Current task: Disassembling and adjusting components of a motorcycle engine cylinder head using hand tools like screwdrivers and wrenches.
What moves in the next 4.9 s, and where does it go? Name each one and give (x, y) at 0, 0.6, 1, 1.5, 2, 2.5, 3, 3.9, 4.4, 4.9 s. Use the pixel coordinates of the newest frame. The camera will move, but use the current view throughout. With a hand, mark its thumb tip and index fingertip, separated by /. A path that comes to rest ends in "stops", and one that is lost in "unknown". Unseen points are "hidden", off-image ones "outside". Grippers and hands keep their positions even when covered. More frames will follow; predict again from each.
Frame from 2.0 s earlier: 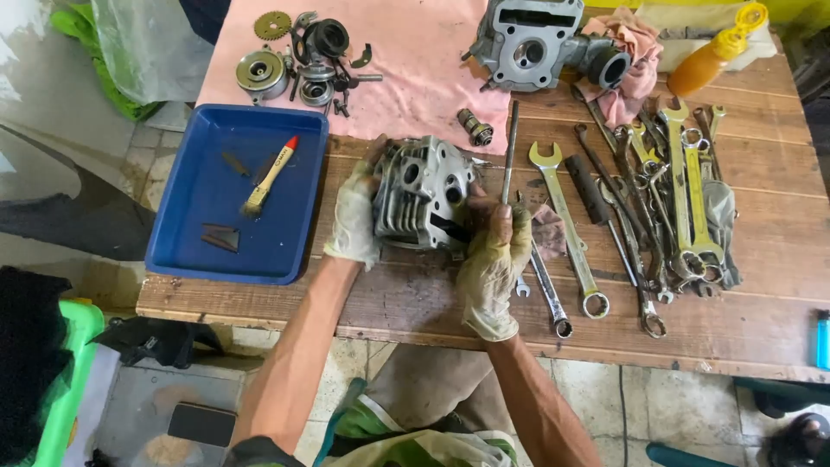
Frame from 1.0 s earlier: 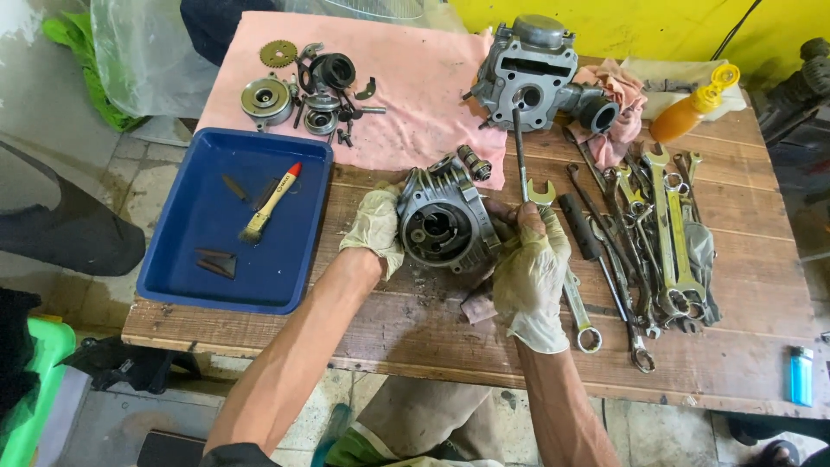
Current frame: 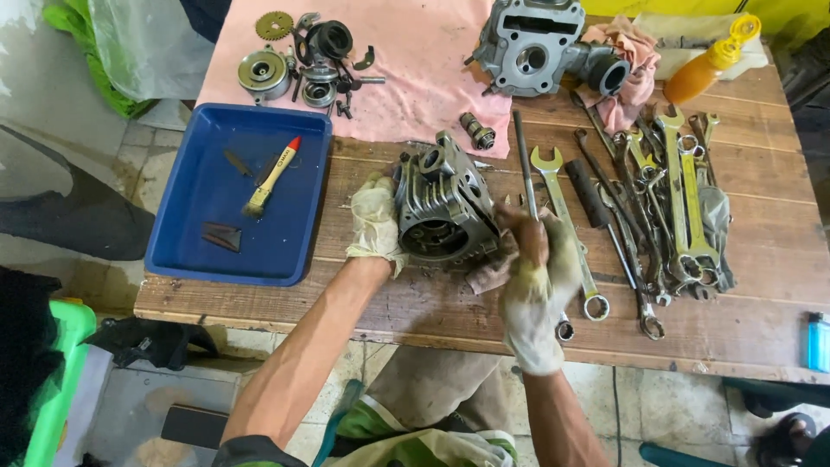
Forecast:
finned aluminium cylinder head: (444, 205) (445, 200) (446, 200) (448, 209) (449, 224) stops
long steel bolt: (525, 166) (441, 258) (436, 257) (428, 273) (435, 303) (438, 305) (420, 299) (418, 305) stops
left hand: (399, 175)/(409, 180) (387, 164)/(393, 155) (380, 168)/(385, 153) (383, 188)/(385, 168) (395, 217)/(393, 193) (393, 223)/(394, 192) (396, 203)/(398, 181) (419, 316)/(424, 314) (423, 310)/(429, 319) (427, 310)/(435, 326)
right hand: (539, 218)/(506, 226) (467, 303)/(464, 304) (452, 293)/(454, 297) (438, 311)/(435, 319) (447, 334)/(427, 329) (443, 338)/(433, 344) (421, 333)/(409, 320) (431, 337)/(420, 336) (414, 349)/(418, 346) (434, 337)/(411, 349)

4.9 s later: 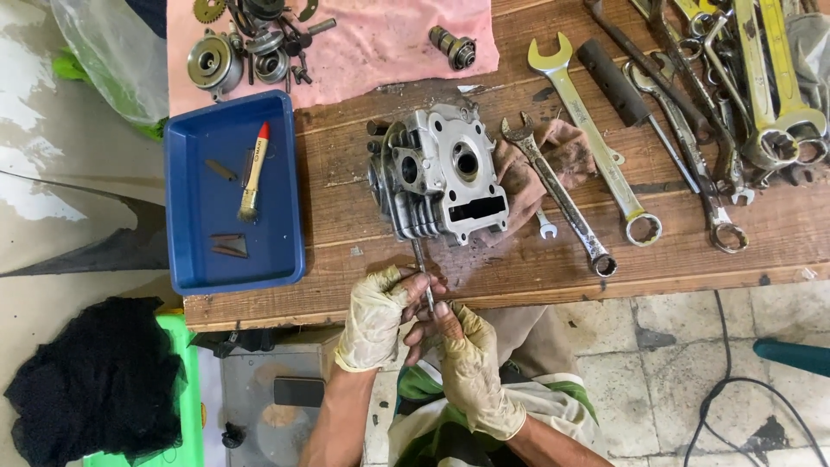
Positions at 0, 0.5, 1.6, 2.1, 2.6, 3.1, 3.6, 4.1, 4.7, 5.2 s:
finned aluminium cylinder head: (437, 176) (437, 176) (437, 176) (437, 176) (437, 176) (447, 170) (444, 158) (443, 160) (446, 162) (451, 166)
long steel bolt: (424, 272) (425, 273) (425, 275) (423, 273) (422, 273) (423, 272) (414, 254) (416, 258) (411, 258) (415, 265)
left hand: (428, 276)/(441, 289) (425, 276)/(444, 278) (424, 279)/(439, 280) (424, 283)/(432, 282) (425, 277)/(433, 282) (458, 189)/(457, 146) (437, 140)/(445, 130) (432, 148)/(439, 135) (430, 152)/(439, 138) (438, 160)/(445, 143)
right hand: (438, 305)/(419, 319) (442, 306)/(420, 320) (422, 324)/(422, 325) (439, 322)/(422, 330) (432, 316)/(421, 303) (427, 309)/(431, 302) (429, 295)/(423, 319) (421, 299)/(418, 314) (420, 297)/(418, 310) (420, 303)/(423, 309)

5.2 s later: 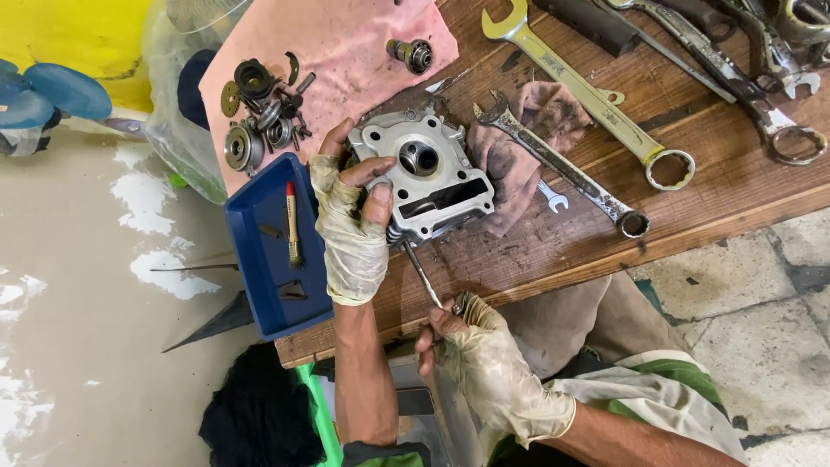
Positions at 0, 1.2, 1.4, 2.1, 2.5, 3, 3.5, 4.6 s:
long steel bolt: (423, 276) (398, 270) (407, 278) (409, 274) (422, 268) (419, 271) (410, 269) (367, 296)
small silver wrench: (550, 195) (550, 195) (550, 195) (550, 195) (551, 203) (552, 212) (553, 223) (377, 333)
left hand: (382, 182)/(391, 162) (379, 187)/(339, 147) (375, 207)/(320, 149) (412, 296)/(435, 283) (434, 293)/(438, 288) (424, 299)/(443, 298) (433, 299)/(422, 326) (383, 354)/(368, 334)
right hand: (436, 312)/(442, 317) (406, 303)/(412, 317) (416, 298)/(415, 315) (412, 304)/(395, 320) (546, 234)/(536, 199) (534, 210)/(553, 201) (577, 251)/(593, 244) (403, 312)/(390, 314)

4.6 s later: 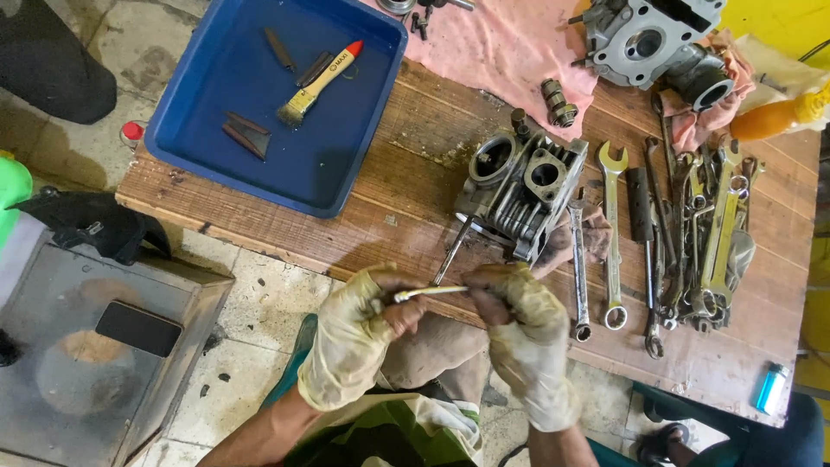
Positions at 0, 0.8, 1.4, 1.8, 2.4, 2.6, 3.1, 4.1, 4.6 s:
large silver combination wrench: (580, 266) (577, 251) (640, 248) (475, 283) (459, 272) (464, 263) (459, 291) (531, 292) (573, 246)
small silver wrench: (434, 291) (417, 276) (427, 287) (429, 297) (430, 292) (431, 292) (429, 293) (405, 302) (404, 234)
left hand: (420, 312)/(421, 284) (422, 280)/(428, 273) (437, 269)/(429, 282) (431, 281)/(447, 281) (443, 285)/(440, 304) (450, 283)/(441, 298) (438, 290)/(448, 289) (417, 305)/(433, 295) (420, 215)/(413, 205)
right hand: (474, 292)/(467, 286) (564, 280)/(595, 268) (611, 279)/(599, 285) (519, 313)/(492, 288) (499, 309)/(478, 306) (503, 301)/(480, 285) (489, 297)/(465, 280) (536, 313)/(540, 296) (582, 283)/(583, 267)

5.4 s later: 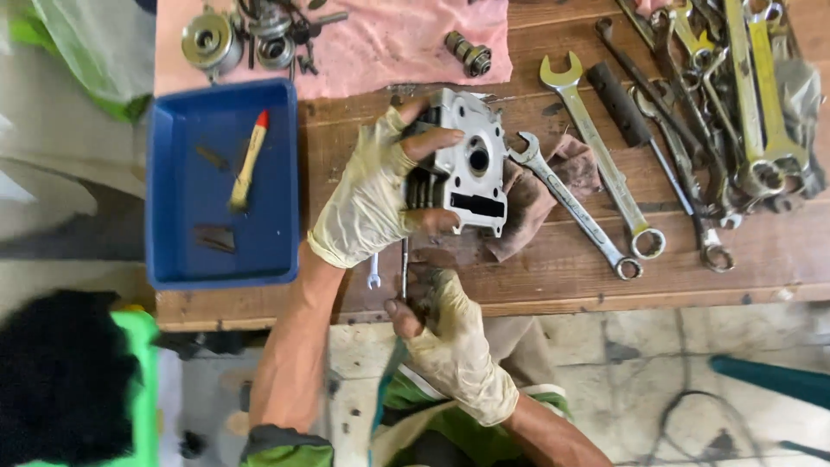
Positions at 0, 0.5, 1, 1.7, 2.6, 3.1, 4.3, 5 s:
finned aluminium cylinder head: (454, 163) (466, 145) (464, 138) (463, 138) (457, 138) (462, 137) stops
long steel bolt: (405, 270) (425, 226) (436, 213) (417, 227) (417, 227) (432, 214) (423, 204) (425, 224)
left hand: (463, 220)/(457, 135) (449, 139)/(444, 78) (450, 115)/(441, 66) (443, 115)/(440, 65) (443, 131)/(431, 69) (446, 114)/(441, 66) (451, 104)/(443, 63) (454, 116)/(444, 68)
right hand: (396, 304)/(409, 285) (417, 287)/(429, 277) (438, 282)/(442, 251) (441, 209)/(421, 195) (437, 219)/(423, 177) (444, 282)/(434, 250) (431, 246)/(420, 254) (443, 305)/(440, 258)

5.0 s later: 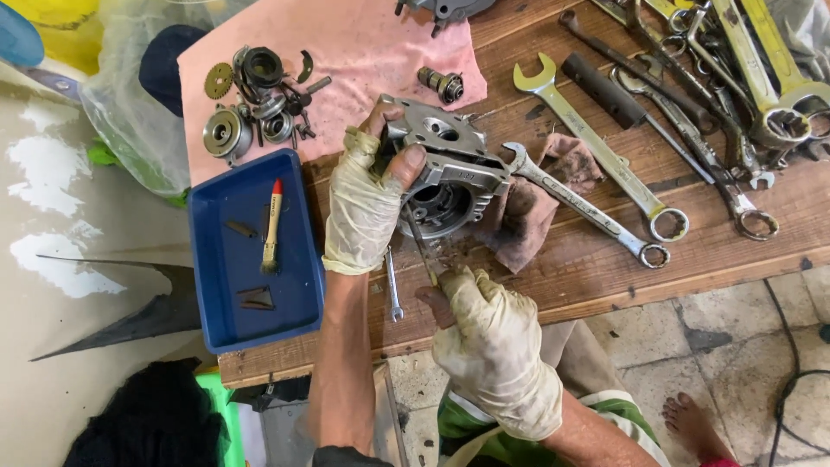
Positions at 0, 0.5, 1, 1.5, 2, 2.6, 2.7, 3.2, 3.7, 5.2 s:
finned aluminium cylinder head: (441, 169) (441, 177) (443, 174) (442, 183) stops
long steel bolt: (423, 253) (424, 253) (426, 260) (432, 266) (437, 267) (435, 263) (436, 264) (441, 270) (441, 269) (433, 277)
left hand: (419, 151)/(402, 111) (425, 156)/(399, 116) (430, 154)/(402, 118) (434, 166)/(404, 124) (443, 166)/(407, 122) (435, 171)/(406, 129) (435, 172)/(406, 131) (436, 174)/(405, 132) (435, 174)/(405, 133) (436, 166)/(407, 126)
right hand: (456, 327)/(441, 282) (431, 299)/(445, 299) (410, 306)/(451, 307) (426, 303)/(461, 309) (441, 303)/(468, 314) (459, 311)/(445, 329) (454, 303)/(463, 335) (451, 313)/(463, 327) (438, 317)/(442, 311) (458, 333)/(458, 328)

